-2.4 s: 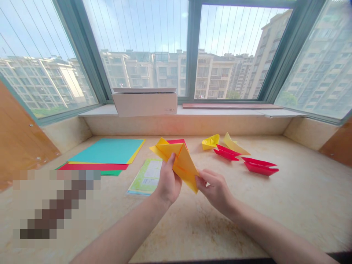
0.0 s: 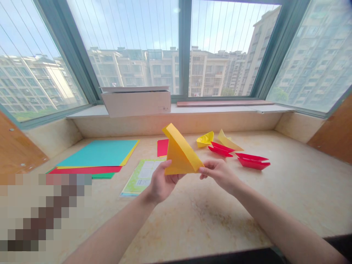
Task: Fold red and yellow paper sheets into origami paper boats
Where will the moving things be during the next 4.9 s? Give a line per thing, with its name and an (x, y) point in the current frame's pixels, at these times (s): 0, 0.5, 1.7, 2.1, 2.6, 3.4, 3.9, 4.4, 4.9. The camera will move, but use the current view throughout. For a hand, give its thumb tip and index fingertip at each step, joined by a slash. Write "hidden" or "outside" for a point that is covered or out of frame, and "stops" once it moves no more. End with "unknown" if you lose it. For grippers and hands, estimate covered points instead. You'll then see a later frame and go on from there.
partly folded yellow origami paper: (180, 154) (193, 146) (201, 152) (204, 155) (200, 154) (198, 154) (194, 151) stops
left hand: (175, 161)/(182, 153) (197, 171)/(199, 169) (191, 172)/(194, 180) (189, 174)/(185, 184) (185, 169)/(186, 178) (184, 170)/(181, 178) (184, 162)/(182, 168) stops
right hand: (198, 169)/(198, 172) (192, 171)/(191, 178) (229, 144)/(228, 137) (228, 145)/(234, 143) (222, 151)/(222, 144) (223, 148)/(219, 143) (220, 150)/(214, 152) (215, 150)/(213, 147) (216, 151)/(211, 147)

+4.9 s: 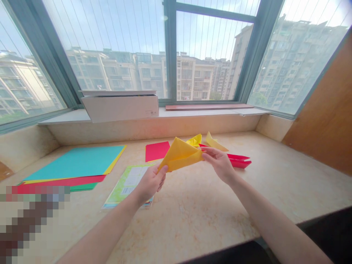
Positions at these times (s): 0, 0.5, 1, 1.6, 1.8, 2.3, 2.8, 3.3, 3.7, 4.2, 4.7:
partly folded yellow origami paper: (180, 155) (180, 156) (182, 157) (183, 158) (182, 159) (172, 161) (172, 160) (178, 163) (177, 166) (177, 165) (181, 173)
left hand: (170, 165)/(169, 172) (168, 168)/(168, 160) (170, 170)/(168, 157) (168, 172)/(172, 157) (171, 170)/(175, 162) (183, 177)/(186, 166) (179, 172)/(180, 162) (183, 176)/(184, 167) (180, 179)/(184, 171) (178, 178)/(182, 173) (184, 178)/(182, 180)
right hand: (202, 154)/(197, 150) (199, 155)/(196, 158) (200, 157)/(201, 153) (198, 160)/(202, 153) (199, 162)/(197, 158) (186, 179)/(175, 176) (192, 171)/(186, 161) (191, 165)/(186, 164) (193, 167)/(184, 171) (195, 167)/(194, 185) (196, 166)/(192, 178)

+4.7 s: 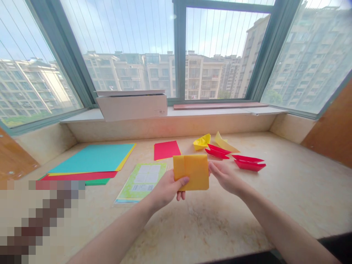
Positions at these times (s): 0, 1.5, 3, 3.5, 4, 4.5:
partly folded yellow origami paper: (191, 172) (189, 167) (185, 170) (180, 166) (185, 162) (185, 162)
left hand: (193, 177)/(191, 180) (188, 168)/(189, 169) (195, 184)/(194, 170) (191, 181)/(190, 165) (188, 173)/(190, 162) (186, 170)/(192, 174)
right hand: (206, 166)/(202, 178) (195, 179)/(194, 163) (200, 182)/(189, 178) (192, 188)/(182, 177) (202, 168)/(199, 156) (209, 166)/(202, 168)

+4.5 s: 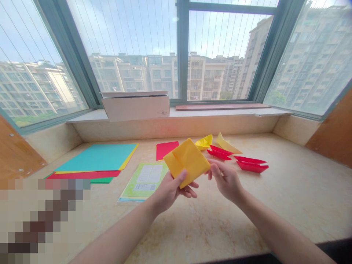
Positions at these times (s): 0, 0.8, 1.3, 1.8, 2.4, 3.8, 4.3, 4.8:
partly folded yellow origami paper: (187, 162) (185, 166) (185, 166) (184, 167) (187, 168) (189, 167) (194, 175) (195, 166)
left hand: (188, 170)/(194, 174) (190, 175)/(196, 188) (183, 167)/(192, 174) (181, 165)/(188, 167) (190, 172)/(190, 170) (191, 181)/(196, 178) (194, 186)/(199, 181) (194, 175)/(192, 179)
right hand: (211, 167)/(204, 168) (202, 169)/(194, 157) (201, 172)/(196, 157) (201, 171)/(193, 165) (204, 169)/(196, 163) (213, 168)/(206, 185) (210, 168)/(212, 189) (205, 167)/(204, 178)

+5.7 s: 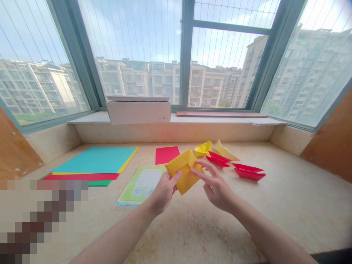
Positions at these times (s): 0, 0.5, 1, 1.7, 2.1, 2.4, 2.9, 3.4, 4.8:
partly folded yellow origami paper: (184, 170) (192, 174) (202, 174) (196, 187) (200, 174) (199, 176) (198, 176) (197, 175) (193, 179)
left hand: (185, 171)/(188, 164) (192, 180)/(194, 175) (200, 202)/(197, 166) (199, 225)/(187, 161) (198, 190)/(201, 184) (197, 186)/(197, 188) (198, 185)/(197, 190) (200, 185)/(199, 190) (189, 174)/(192, 187)
right hand: (206, 181)/(191, 169) (203, 174)/(203, 170) (210, 167)/(205, 160) (202, 177)/(197, 172) (207, 170)/(205, 162) (202, 173)/(204, 166) (203, 175)/(206, 170) (205, 177)/(205, 177) (202, 185)/(196, 187)

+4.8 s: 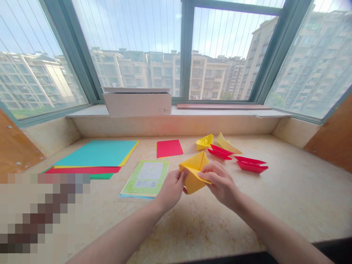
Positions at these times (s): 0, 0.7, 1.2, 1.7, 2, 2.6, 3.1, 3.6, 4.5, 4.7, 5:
partly folded yellow origami paper: (195, 172) (196, 174) (197, 173) (194, 178) (191, 175) (195, 165) (195, 165) (193, 164) (189, 180) (192, 178) (193, 178)
left hand: (191, 167)/(194, 180) (186, 164)/(196, 175) (183, 161)/(189, 163) (182, 164)/(196, 168) (181, 161)/(192, 164) (192, 172)/(196, 165) (192, 171)/(196, 164) (193, 171)/(195, 163) (180, 164)/(181, 160) (183, 182)/(190, 180) (186, 184)/(188, 186)
right hand: (204, 178)/(197, 179) (203, 171)/(203, 165) (204, 173)/(203, 165) (200, 180)/(196, 171) (198, 176)/(197, 170) (202, 166)/(201, 160) (205, 165)/(202, 162) (205, 170)/(203, 173) (202, 180)/(190, 182) (200, 182)/(192, 182) (203, 181)/(196, 180)

